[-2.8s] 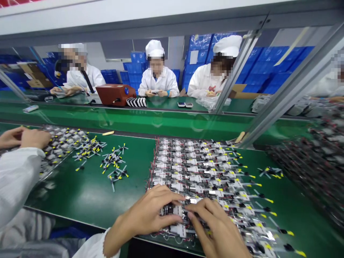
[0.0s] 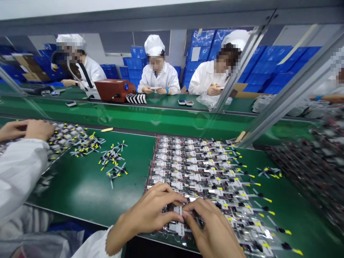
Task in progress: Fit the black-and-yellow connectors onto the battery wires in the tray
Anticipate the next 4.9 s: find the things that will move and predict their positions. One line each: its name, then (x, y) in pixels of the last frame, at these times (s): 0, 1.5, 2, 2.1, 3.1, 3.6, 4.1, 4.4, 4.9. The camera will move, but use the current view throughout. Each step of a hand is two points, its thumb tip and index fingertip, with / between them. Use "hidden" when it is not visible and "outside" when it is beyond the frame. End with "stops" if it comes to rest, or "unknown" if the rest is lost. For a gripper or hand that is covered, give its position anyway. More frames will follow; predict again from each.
black-and-yellow connector: hidden (134, 171) (192, 211) (194, 201) (189, 196) (182, 192) stops
left hand: (186, 223)/(186, 202) (130, 177)/(132, 175) (188, 210)/(188, 217) (181, 199)/(188, 198) (171, 194)/(179, 201) (183, 205)/(183, 189) (184, 207)/(179, 195) stops
right hand: (187, 211)/(185, 217) (204, 218)/(195, 197) (198, 213)/(190, 206) (205, 207)/(200, 207) (195, 196)/(189, 199) (186, 193)/(181, 197) stops

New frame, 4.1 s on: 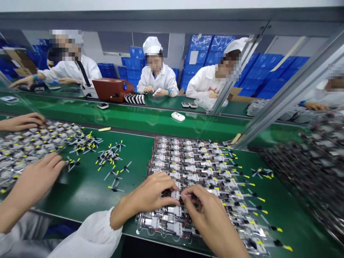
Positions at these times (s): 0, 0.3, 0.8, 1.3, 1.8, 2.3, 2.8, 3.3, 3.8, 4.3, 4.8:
black-and-yellow connector: (181, 194) (180, 194) (180, 194) (182, 193) (188, 195) (188, 195) hidden hidden hidden hidden hidden
black-and-yellow connector: (114, 189) (114, 189) (114, 189) (114, 189) (115, 186) (116, 187) (177, 200) (189, 181) (186, 181) (181, 182) (180, 182)
left hand: (183, 207)/(177, 195) (184, 207)/(176, 195) (184, 205)/(176, 195) (182, 205)/(180, 193) (113, 186)/(117, 181) (116, 191)/(119, 188) (176, 207)/(180, 200) (168, 179)/(180, 188) (180, 189)/(178, 185) (180, 189)/(183, 181) (178, 188)/(182, 183)
right hand: (185, 195)/(181, 201) (184, 194)/(181, 200) (184, 194)/(180, 200) (185, 197)/(182, 194) (189, 199)/(185, 194) (197, 200)/(194, 193) (178, 193)/(177, 189) (200, 183)/(197, 186) (195, 182)/(189, 183) (187, 182)/(183, 186) (186, 181)/(182, 184)

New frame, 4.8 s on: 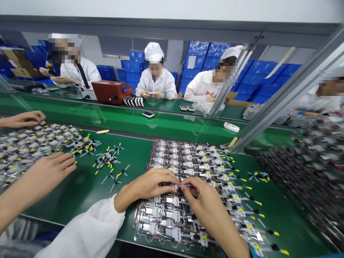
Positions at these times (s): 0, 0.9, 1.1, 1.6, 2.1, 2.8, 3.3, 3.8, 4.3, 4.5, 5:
black-and-yellow connector: (116, 181) (116, 181) (116, 181) (116, 181) (116, 181) (116, 181) (116, 181) (126, 188) (189, 180) (188, 176) (185, 173)
left hand: (177, 192)/(181, 187) (178, 193)/(180, 185) (178, 194)/(180, 186) (178, 194)/(177, 189) (178, 194)/(173, 189) (170, 202)/(177, 199) (148, 185)/(158, 179) (128, 189)/(132, 188) (190, 184)/(185, 172) (186, 178)/(185, 169) (170, 177)/(177, 182)
right hand: (185, 184)/(181, 188) (184, 186)/(181, 189) (183, 186)/(179, 189) (183, 189)/(179, 192) (182, 189)/(178, 193) (188, 190)/(186, 190) (193, 191)/(188, 189) (192, 201)/(184, 190) (194, 184)/(190, 180) (193, 180)/(185, 180) (191, 173)/(186, 174)

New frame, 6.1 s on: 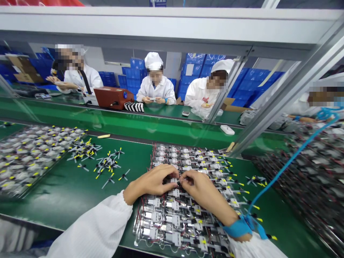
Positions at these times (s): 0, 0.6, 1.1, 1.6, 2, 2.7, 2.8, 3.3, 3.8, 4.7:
black-and-yellow connector: (179, 180) (179, 180) (178, 180) (179, 180) (178, 180) (179, 182) (186, 182) (186, 182) (186, 182) hidden
black-and-yellow connector: (124, 176) (124, 176) (124, 176) (124, 176) (124, 176) (124, 176) (124, 176) (123, 176) (137, 168) (185, 166)
left hand: (177, 186)/(178, 180) (176, 185)/(178, 179) (177, 184)/(178, 179) (177, 184)/(178, 179) (177, 185)/(178, 179) (179, 190)/(177, 183) (176, 186)/(172, 182) (119, 178)/(122, 175) (135, 172)/(138, 170) (167, 171)/(175, 175)
right hand: (185, 182)/(180, 184) (184, 181)/(180, 183) (184, 183)/(179, 186) (185, 181)/(180, 183) (184, 182)/(179, 184) (183, 184)/(179, 181) (187, 182)/(183, 176) (207, 186)/(203, 184) (198, 193)/(197, 191) (193, 167)/(190, 159)

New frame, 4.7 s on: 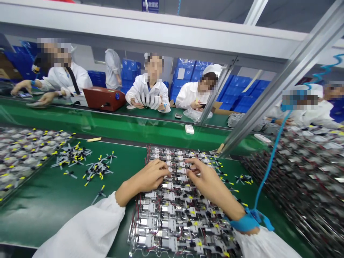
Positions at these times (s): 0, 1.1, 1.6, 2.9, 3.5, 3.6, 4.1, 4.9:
black-and-yellow connector: (180, 169) (172, 173) stops
left hand: (162, 174)/(170, 178) (169, 177)/(170, 172) stops
right hand: (187, 170)/(185, 161) (178, 174)/(172, 173) (175, 175)/(170, 173) (177, 174)/(173, 175) stops

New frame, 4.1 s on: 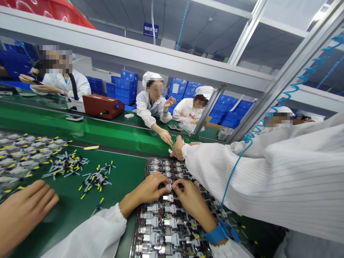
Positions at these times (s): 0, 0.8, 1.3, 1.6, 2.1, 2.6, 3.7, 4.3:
black-and-yellow connector: (99, 206) (99, 206) (99, 206) (99, 206) (101, 210) (167, 177) (179, 183) (180, 179)
left hand: (172, 191)/(172, 186) (172, 191)/(171, 188) (171, 193)/(171, 187) (168, 191)/(171, 182) (90, 216)/(94, 218) (167, 178)/(167, 179) (171, 191)/(175, 188) (163, 178)/(173, 184)
right hand: (176, 186)/(172, 187) (176, 185)/(172, 187) (176, 187)/(172, 188) (180, 186)/(176, 179) (169, 198)/(164, 190) (171, 182)/(164, 177) (187, 180)/(181, 182) (190, 180)/(185, 183)

